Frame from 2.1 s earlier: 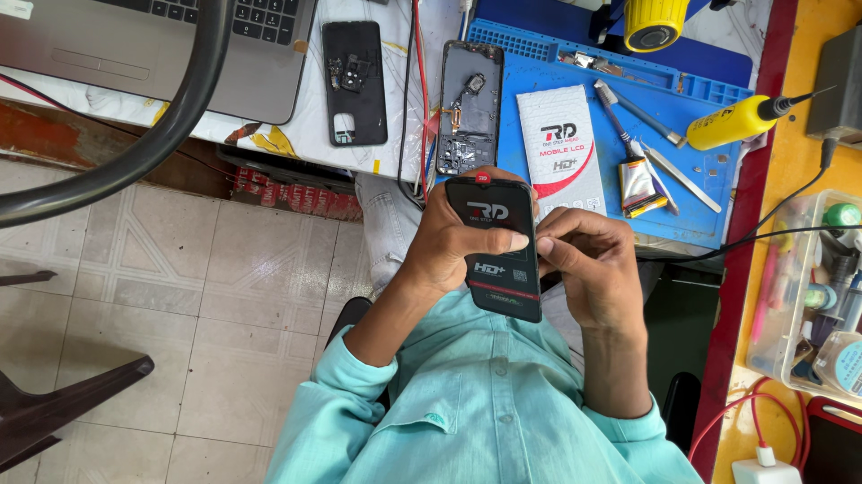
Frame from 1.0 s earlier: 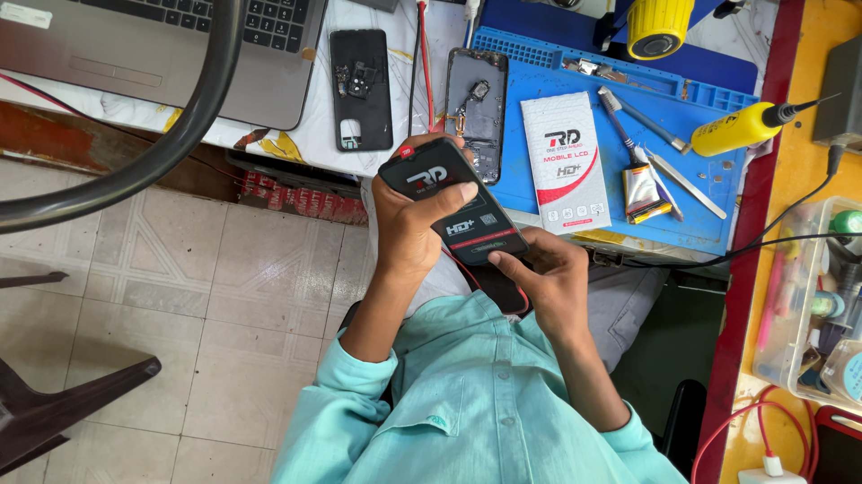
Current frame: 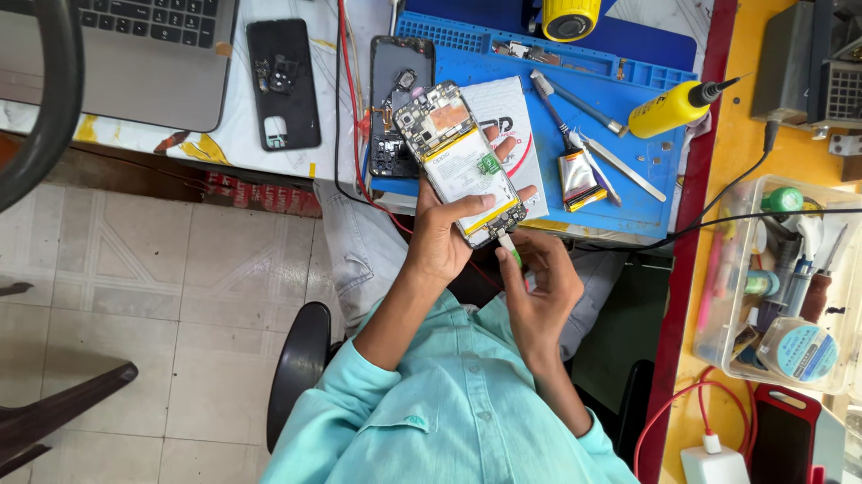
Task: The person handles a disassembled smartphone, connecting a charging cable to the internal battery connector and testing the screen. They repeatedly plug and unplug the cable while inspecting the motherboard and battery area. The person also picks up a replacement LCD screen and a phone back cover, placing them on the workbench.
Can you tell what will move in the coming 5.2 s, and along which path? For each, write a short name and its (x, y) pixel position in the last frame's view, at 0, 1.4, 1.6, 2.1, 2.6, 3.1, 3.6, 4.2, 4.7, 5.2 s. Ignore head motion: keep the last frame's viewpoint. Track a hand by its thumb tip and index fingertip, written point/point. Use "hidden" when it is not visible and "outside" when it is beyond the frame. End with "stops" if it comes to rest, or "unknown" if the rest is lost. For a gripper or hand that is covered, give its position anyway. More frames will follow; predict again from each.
disassembled smartphone with new screen: (461, 164) (265, 222) (276, 222) (305, 214) (331, 201) (320, 204) (338, 179) (387, 173) (416, 173) (425, 173)
black phone midframe: (400, 110) (400, 110) (396, 115) (415, 100) (548, 93) (542, 110) (533, 113) stops
small black speaker module: (401, 86) (401, 86) (401, 86) (401, 86) (401, 86) (401, 86) (422, 149) (448, 228) (449, 244) (456, 241)
red charging cable with green plug: (513, 258) (374, 307) (378, 306) (391, 307) (401, 302) (401, 303) (407, 291) (435, 296) (452, 304) (462, 305)
left hand: (488, 206)/(474, 125) (322, 275)/(234, 202) (327, 274)/(246, 198) (352, 269)/(278, 186) (358, 255)/(314, 172) (335, 243)/(300, 173) (348, 217)/(324, 151) (384, 238)/(373, 144) (409, 264)/(405, 147) (435, 258)/(413, 150)
right hand: (502, 250)/(518, 234) (404, 192)/(396, 180) (407, 188)/(402, 178) (447, 161)/(454, 150) (607, 127)/(618, 125) (481, 136)/(474, 103) (405, 99)/(391, 93) (459, 240)/(450, 226) (464, 247)/(456, 238) (460, 254)/(446, 245)

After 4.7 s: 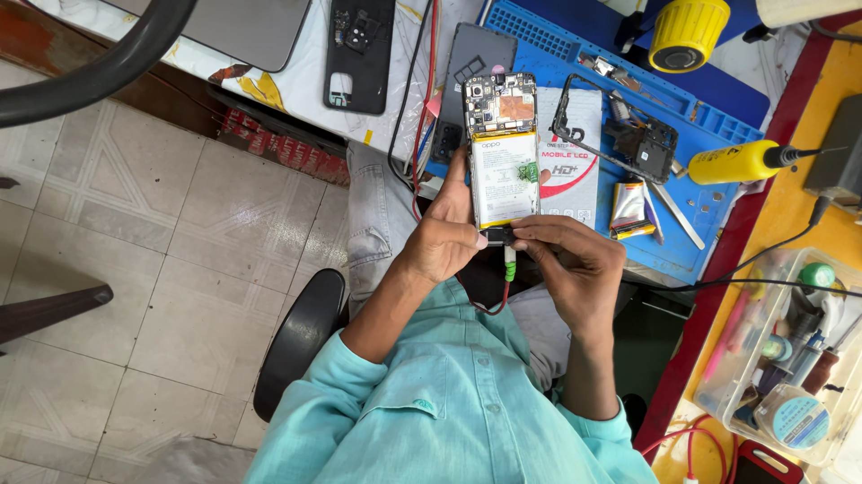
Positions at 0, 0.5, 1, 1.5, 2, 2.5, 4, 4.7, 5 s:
disassembled smartphone with new screen: (502, 157) (509, 159) (517, 165) (526, 171) (521, 179) (518, 177) (526, 230) (548, 224) (548, 227)
black phone midframe: (617, 130) (617, 130) (617, 130) (617, 130) (617, 130) (626, 119) (533, 228) (498, 235) (482, 222)
small black speaker module: (502, 235) (511, 235) (530, 247) (532, 253) (520, 255) (515, 249) (508, 280) (506, 287) hidden
red charging cable with green plug: (506, 293) (512, 296) (527, 304) (527, 307) (514, 310) (509, 302) (494, 316) (496, 321) (489, 319)
left hand: (474, 245)/(492, 130) (497, 245)/(496, 135) (514, 250)/(508, 142) (516, 257)/(521, 151) (510, 222)/(514, 150) (505, 196)/(511, 153) (512, 210)/(524, 199) (523, 215)/(541, 195) (523, 221)/(539, 200)
right hand: (524, 241)/(521, 230) (522, 247)/(516, 234) (556, 237)/(562, 213) (549, 243)/(557, 220) (634, 193)/(652, 174) (629, 162)/(637, 154) (567, 229)/(576, 220) (544, 235)/(541, 207) (543, 237)/(542, 209)

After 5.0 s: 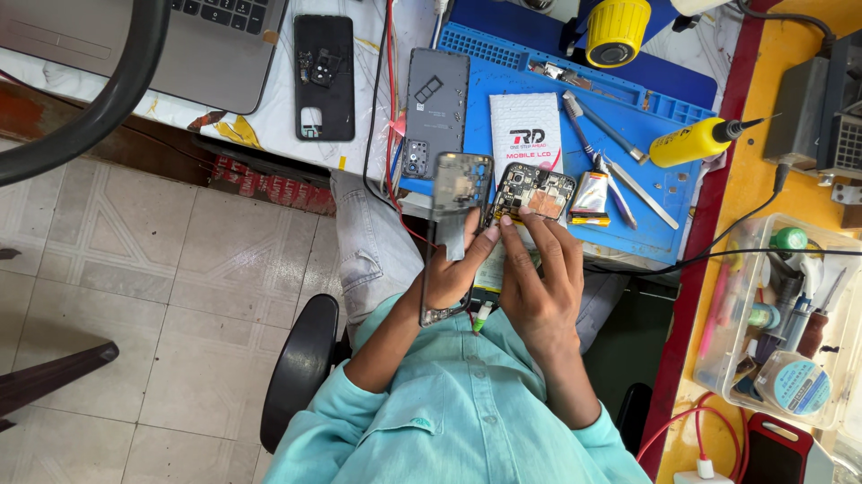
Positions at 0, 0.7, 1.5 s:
right hand: (513, 245)/(506, 219) (514, 250)/(506, 222) (490, 287)/(503, 246)

